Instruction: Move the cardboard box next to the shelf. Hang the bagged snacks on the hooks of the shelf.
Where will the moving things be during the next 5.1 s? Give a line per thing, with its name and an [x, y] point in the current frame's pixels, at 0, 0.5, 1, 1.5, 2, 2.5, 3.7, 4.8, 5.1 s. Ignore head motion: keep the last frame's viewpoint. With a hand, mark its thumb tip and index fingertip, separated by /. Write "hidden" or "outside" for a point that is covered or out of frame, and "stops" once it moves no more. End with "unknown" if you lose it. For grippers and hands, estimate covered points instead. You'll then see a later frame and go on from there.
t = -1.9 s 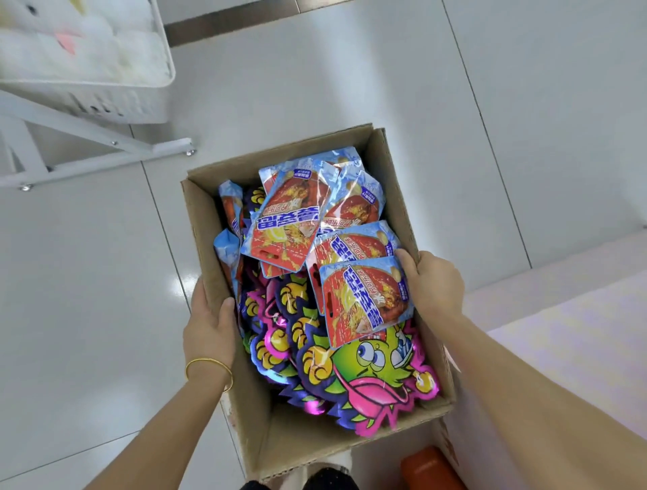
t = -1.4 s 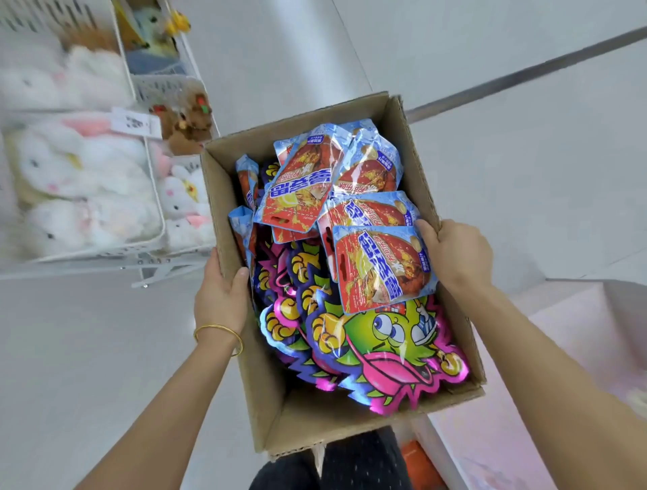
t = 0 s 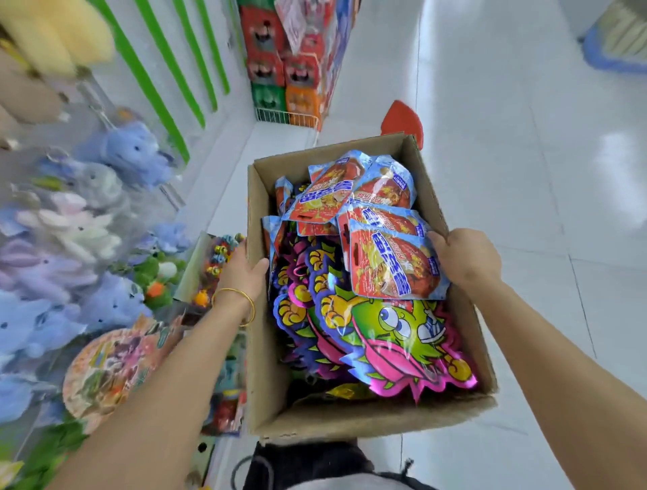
open cardboard box of snacks: [362, 291] [323, 82] [283, 74] [272, 118] [272, 122] [265, 93] [280, 65] stops
red and blue snack pouch: [329, 189] [300, 37] [275, 53] [274, 110] [274, 119] [266, 98] [270, 111] [257, 78] [256, 78]
red and blue snack pouch: [384, 220] [337, 52] [298, 65] [287, 120] [286, 129] [280, 104] [283, 87] stops
red and blue snack pouch: [396, 265] [345, 73] [299, 79] [282, 130] [282, 137] [277, 112] [275, 92] stops
red and blue snack pouch: [386, 187] [335, 21] [299, 40] [290, 102] [288, 111] hidden [291, 93] stops
left hand: [265, 257]/[249, 240] [263, 70]/[251, 66] [244, 78]/[237, 75] [243, 121]/[239, 119] [248, 132]/[242, 128] [248, 109]/[240, 110] [263, 99]/[257, 97] [245, 46]/[242, 53] [246, 42]/[243, 51]
right hand: [433, 228]/[447, 253] [367, 51]/[376, 70] [319, 67]/[325, 81] [301, 125]/[303, 133] [298, 131]/[301, 138] [272, 83]/[274, 86] [263, 95]/[266, 94] [255, 49]/[253, 46] [255, 48]/[254, 48]

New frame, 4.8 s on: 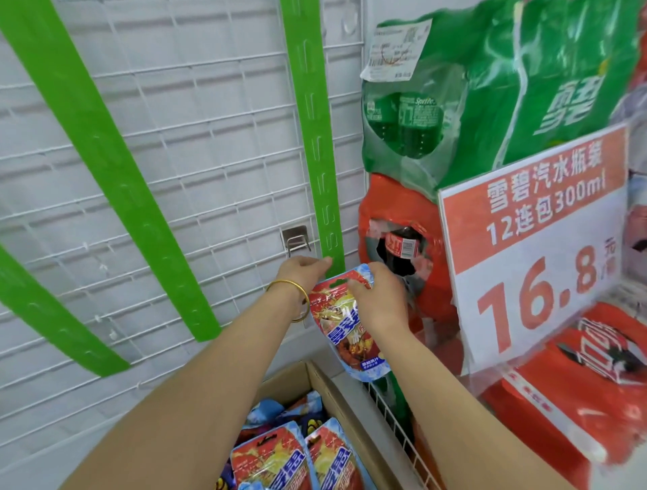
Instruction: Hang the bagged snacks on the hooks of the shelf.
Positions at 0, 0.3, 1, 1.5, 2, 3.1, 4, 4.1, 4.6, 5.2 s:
red and blue snack pouch: [351, 323] [349, 324] [346, 317] [346, 300] [336, 310] [296, 317] stops
red and blue snack pouch: hidden hidden hidden hidden hidden [266, 479] [311, 329] [323, 293] [315, 239] [319, 274]
left hand: [332, 256]/[324, 263] [339, 249]/[331, 260] [349, 232]/[356, 220] [339, 239]/[346, 243] [328, 242]/[327, 252] [255, 441]/[242, 432] [297, 243]/[286, 231] [305, 206]/[289, 194] [309, 193]/[296, 202] [308, 197]/[301, 206]
right hand: [352, 275]/[363, 261] [350, 274]/[356, 269] [349, 266]/[359, 252] [357, 249]/[357, 261] [349, 255]/[356, 268] [298, 365]/[312, 347] [333, 271]/[333, 272] [336, 247]/[338, 251] [336, 202]/[348, 217] [335, 230]/[344, 242]

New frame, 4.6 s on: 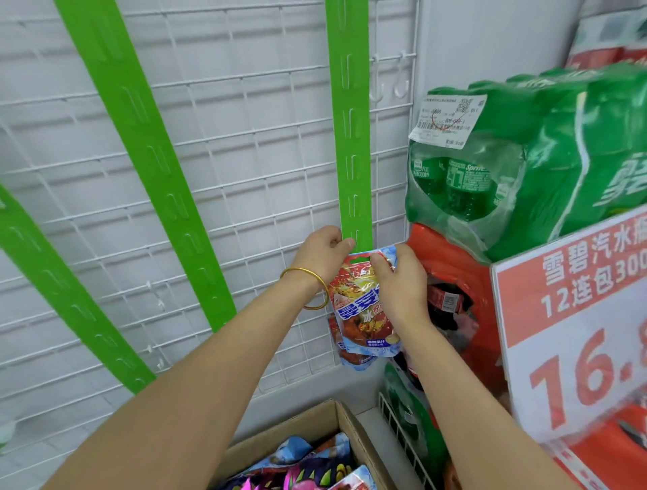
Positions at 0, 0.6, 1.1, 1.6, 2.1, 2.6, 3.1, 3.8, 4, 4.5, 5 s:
red and blue snack pouch: [364, 302] [365, 333] [352, 338] [353, 360] stops
red and blue snack pouch: [356, 482] [356, 482] [356, 482] outside [328, 472] [371, 333] [372, 287] [364, 309] [354, 350] stops
left hand: [351, 239]/[339, 251] [350, 244]/[343, 254] [305, 339]/[303, 324] outside/[330, 475] [318, 419]/[316, 418] [348, 229]/[335, 212] [353, 217]/[342, 229] [343, 244]/[343, 229] [310, 296]/[299, 264] outside/[345, 470] outside
right hand: [377, 250]/[389, 266] [375, 276]/[383, 288] [374, 325]/[385, 308] [339, 406]/[341, 389] [329, 404]/[329, 400] [380, 266]/[383, 267] [386, 218]/[392, 224] [380, 254]/[393, 251] [378, 315]/[388, 285] [349, 432]/[347, 416] [350, 419]/[356, 415]

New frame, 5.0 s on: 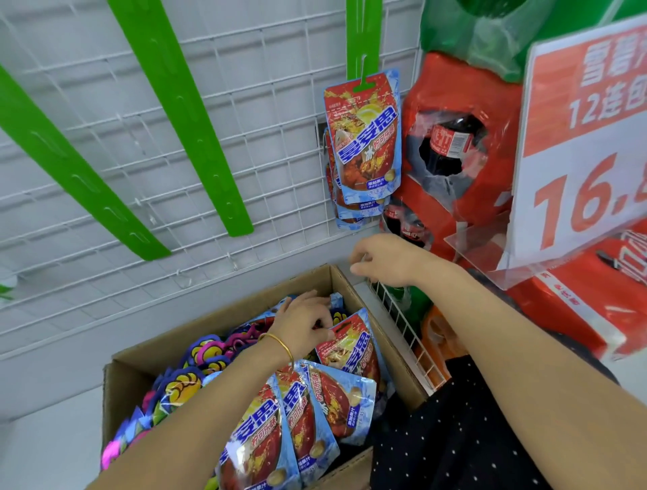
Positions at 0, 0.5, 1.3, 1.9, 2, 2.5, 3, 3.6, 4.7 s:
red and blue snack pouch: [352, 351] [339, 235] [374, 73] [368, 111] [373, 149] stops
red and blue snack pouch: [305, 419] [305, 419] [305, 419] [305, 419] [305, 419] [305, 419] [306, 407] [311, 267] [382, 16]
left hand: [335, 333]/[329, 336] [311, 195]/[308, 196] outside [347, 39]/[333, 17] [321, 90]/[304, 59] [312, 346]/[314, 324] [296, 347]/[295, 347] [296, 239]/[295, 234] outside
right hand: [347, 263]/[352, 264] [352, 188]/[347, 187] outside [388, 57]/[426, 31] [391, 94]/[439, 35] [340, 303]/[339, 289] [316, 314]/[316, 301] [321, 232]/[310, 231] outside

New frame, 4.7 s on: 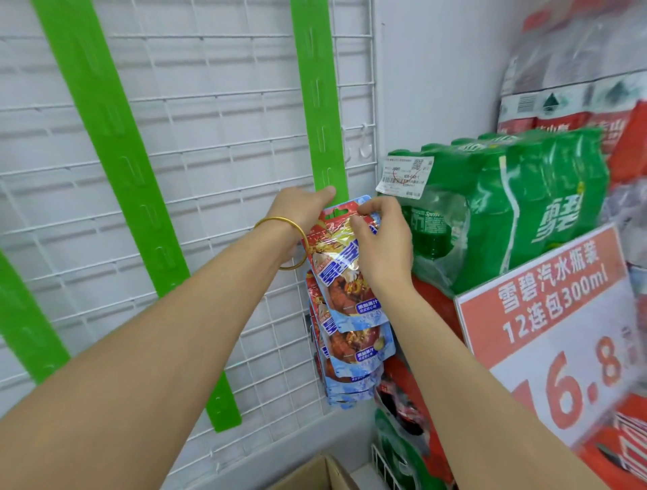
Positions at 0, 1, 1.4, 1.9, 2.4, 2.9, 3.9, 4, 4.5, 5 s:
red and blue snack pouch: [346, 267] [350, 319] stops
red and blue snack pouch: outside outside outside [305, 476] [349, 254] [347, 235] [357, 281] stops
left hand: [335, 186]/[332, 204] outside outside [285, 351]/[283, 342] [333, 149]/[322, 170] [332, 146]/[328, 165] outside outside outside outside
right hand: [356, 211]/[361, 210] outside outside [320, 384]/[312, 382] [352, 199]/[374, 183] [348, 176]/[361, 165] outside outside outside outside

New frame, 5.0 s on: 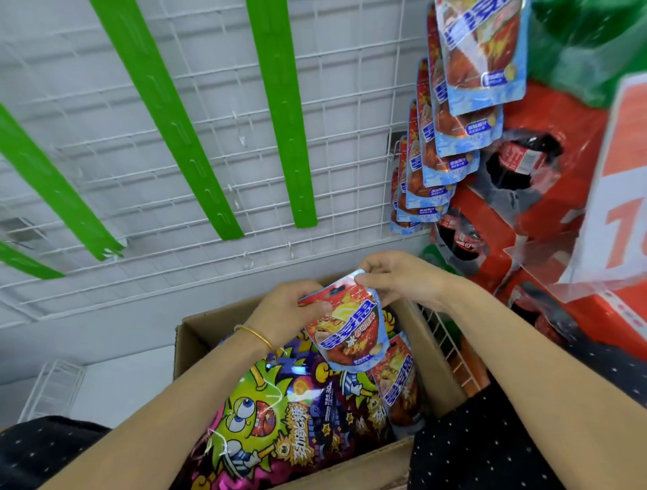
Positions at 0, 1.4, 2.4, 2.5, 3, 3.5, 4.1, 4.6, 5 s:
red and blue snack pouch: [347, 323] outside outside stops
red and blue snack pouch: [396, 379] [396, 379] [396, 379] [396, 379] [399, 380] [383, 318] [439, 144] outside outside
left hand: [331, 306]/[330, 310] outside [374, 181]/[370, 151] [344, 261]/[341, 241] [325, 316]/[325, 304] [366, 294]/[367, 287] [375, 123]/[383, 120] outside outside
right hand: [354, 277]/[359, 283] outside [398, 211]/[392, 200] [377, 285]/[374, 277] [396, 338]/[393, 340] [377, 293]/[377, 294] [418, 129]/[459, 61] outside outside

